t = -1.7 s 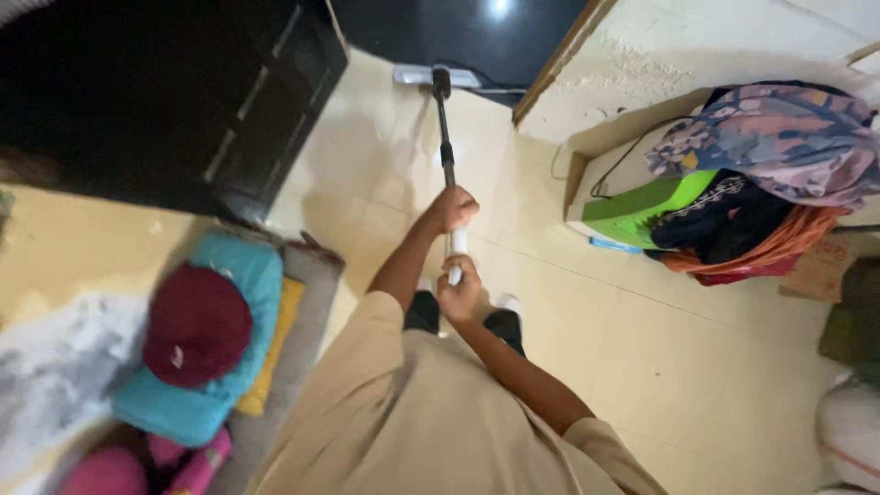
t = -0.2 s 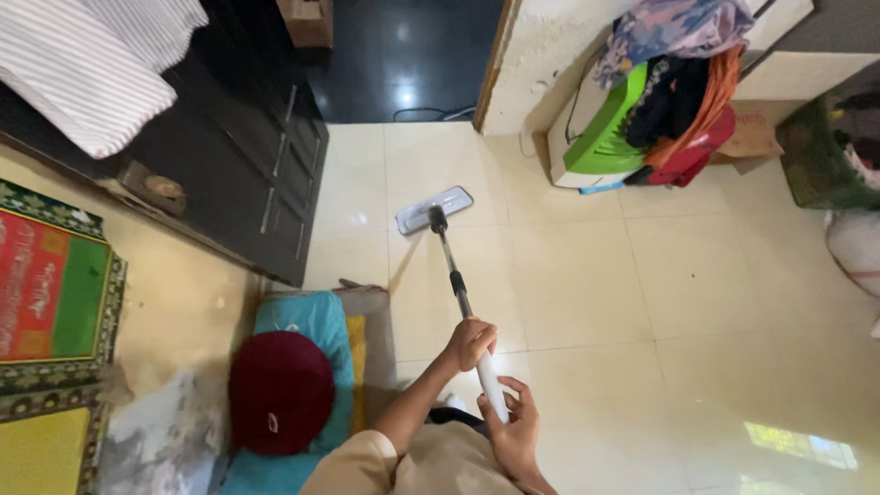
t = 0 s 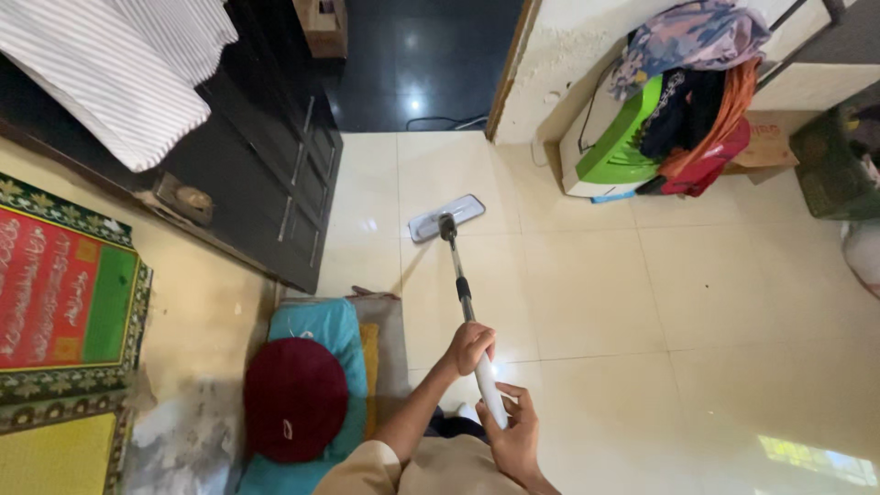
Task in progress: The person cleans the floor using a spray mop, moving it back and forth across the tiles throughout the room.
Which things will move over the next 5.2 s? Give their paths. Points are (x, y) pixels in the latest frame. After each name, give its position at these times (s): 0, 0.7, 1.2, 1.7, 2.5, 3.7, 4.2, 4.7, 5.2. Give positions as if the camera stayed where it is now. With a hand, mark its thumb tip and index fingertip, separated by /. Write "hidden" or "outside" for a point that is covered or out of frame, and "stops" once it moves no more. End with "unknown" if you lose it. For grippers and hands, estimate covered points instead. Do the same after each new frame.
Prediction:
spray mop with white handle: (462, 287) (455, 267) (455, 231) (431, 217) (423, 219) stops
left hand: (494, 332)/(488, 355) (496, 318)/(487, 338) (489, 269)/(484, 295) (456, 249)/(454, 275) (442, 250)/(439, 273) stops
right hand: (481, 403)/(497, 384) (477, 385)/(495, 379) (471, 337)/(491, 329) (435, 311)/(458, 299) (420, 316)/(440, 299) stops

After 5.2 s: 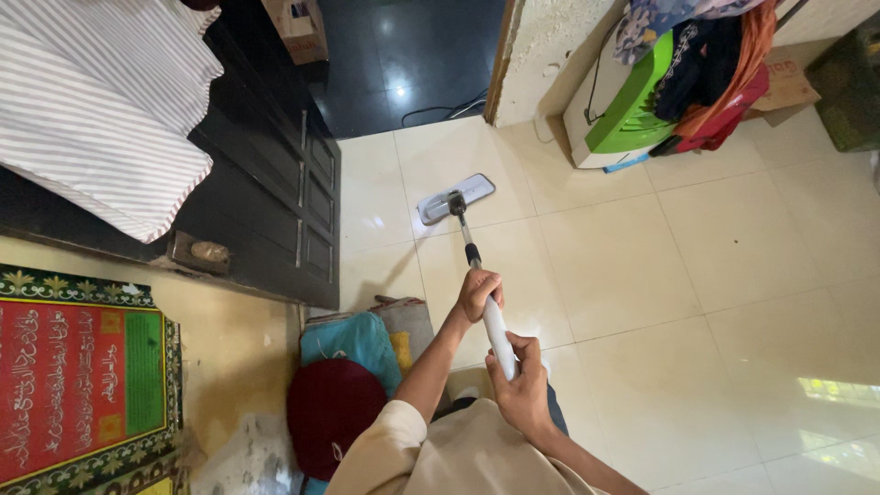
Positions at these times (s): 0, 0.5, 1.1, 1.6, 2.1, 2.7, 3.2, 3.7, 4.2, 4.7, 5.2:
spray mop with white handle: (472, 254) (469, 254) (470, 251) (472, 247) (472, 247) (477, 247) (483, 251) (495, 244) (503, 240) (502, 222) (518, 208)
left hand: (498, 277)/(495, 299) (497, 279)/(494, 301) (499, 275)/(495, 298) (500, 271)/(497, 294) (503, 272)/(500, 294) (502, 267)/(500, 290) (505, 275)/(500, 297) (519, 271)/(515, 291) (530, 267)/(527, 287) (524, 244)/(519, 266) (549, 220)/(546, 243)
right hand: (492, 357)/(508, 338) (492, 357)/(508, 337) (493, 353)/(509, 333) (494, 349)/(510, 329) (497, 349)/(514, 329) (499, 344)/(516, 324) (500, 354)/(517, 333) (514, 350)/(533, 328) (528, 347)/(546, 325) (524, 326)/(544, 299) (560, 291)/(576, 269)

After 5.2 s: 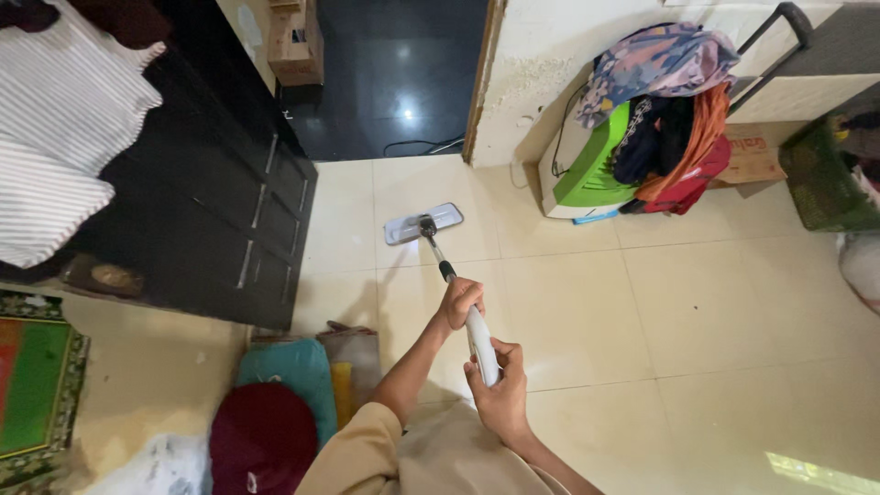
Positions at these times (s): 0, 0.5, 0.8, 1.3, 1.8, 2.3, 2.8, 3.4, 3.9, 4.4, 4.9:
spray mop with white handle: (447, 271) (483, 284) (486, 286) (467, 268) (435, 244) (387, 250) (374, 305) (380, 316) (410, 269) (401, 222) (399, 213)
left hand: (481, 286)/(477, 307) (529, 316)/(521, 337) (525, 320)/(518, 340) (508, 308)/(500, 327) (466, 280)/(459, 301) (418, 276)/(416, 298) (413, 337)/(408, 360) (414, 356)/(408, 375) (454, 308)/(446, 326) (435, 254)/(426, 271) (430, 253)/(423, 270)
right hand: (469, 365)/(490, 343) (523, 394)/(542, 375) (514, 401)/(535, 380) (492, 389)/(514, 370) (440, 356)/(463, 337) (389, 348)/(413, 330) (375, 426)/(404, 405) (380, 436)/(404, 423) (424, 375)/(446, 368) (405, 305)/(426, 297) (404, 301)/(424, 294)

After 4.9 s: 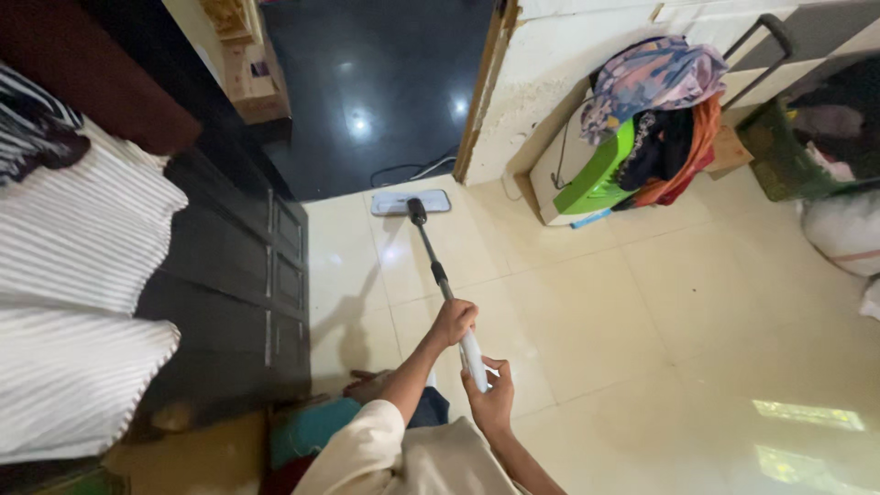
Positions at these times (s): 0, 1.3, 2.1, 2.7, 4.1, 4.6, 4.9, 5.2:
spray mop with white handle: (439, 272) (449, 328) (447, 290) (451, 299) outside outside outside outside
left hand: (476, 309)/(470, 325) (485, 355)/(481, 373) (478, 323)/(475, 343) (490, 319)/(492, 339) outside outside outside outside
right hand: (466, 370)/(484, 359) (475, 436)/(499, 423) (469, 399)/(495, 387) (495, 401)/(518, 384) outside outside outside outside

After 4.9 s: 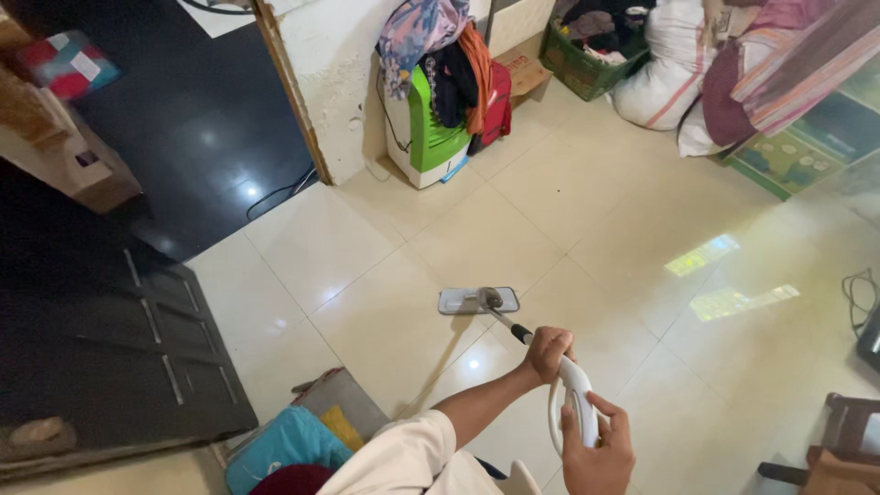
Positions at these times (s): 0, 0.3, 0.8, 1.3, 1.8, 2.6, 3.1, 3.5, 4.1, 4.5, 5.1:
spray mop with white handle: (521, 333) (506, 331) (458, 350) (429, 376) (433, 403) (448, 373) (542, 468) outside outside outside (725, 389)
left hand: (569, 335)/(566, 357) (547, 336)/(544, 357) (486, 365)/(481, 384) (465, 454)/(470, 454) outside (446, 432)/(443, 409) outside outside outside outside (675, 425)/(682, 424)
right hand: (566, 407)/(591, 394) (526, 407)/(553, 395) (447, 445)/(495, 413) (405, 471)/(436, 444) outside/(437, 489) (404, 478)/(434, 449) outside outside outside outside (681, 466)/(695, 463)

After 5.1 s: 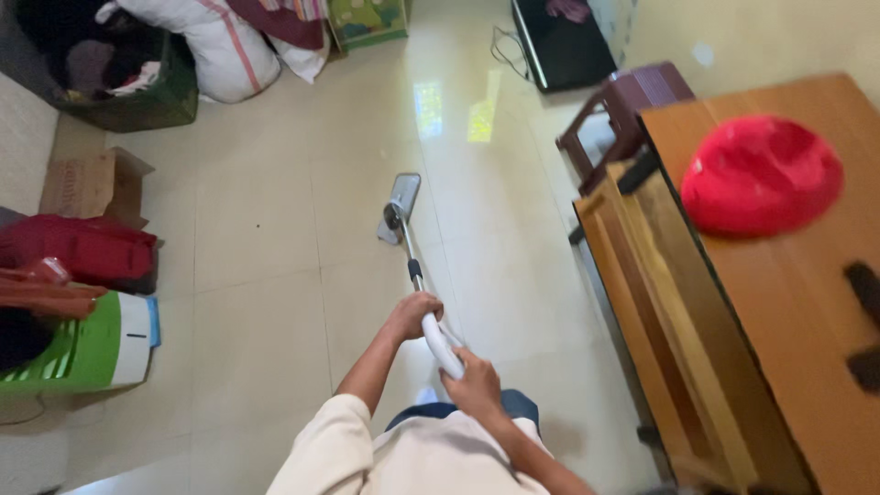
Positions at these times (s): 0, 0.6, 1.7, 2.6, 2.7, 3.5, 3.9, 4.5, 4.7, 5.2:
spray mop with white handle: (414, 269) (455, 189) (506, 409) (461, 447) (445, 447) (325, 409) (310, 388) (307, 334) (305, 324) (310, 317)
left hand: (432, 319)/(433, 314) (489, 229)/(493, 216) (552, 421)/(552, 421) (523, 432)/(522, 434) (509, 427)/(509, 430) (395, 378)/(385, 378) (375, 352)/(365, 353) (365, 299)/(356, 294) (367, 292)/(357, 287) (372, 287)/(362, 282)
right hand: (441, 372)/(448, 351) (519, 260)/(519, 251) (642, 493)/(630, 473) (598, 467)/(593, 459) (583, 460)/(579, 452) (444, 409)/(443, 400) (417, 378)/(411, 367) (401, 295)/(394, 291) (407, 284)/(398, 281) (413, 277)/(404, 275)

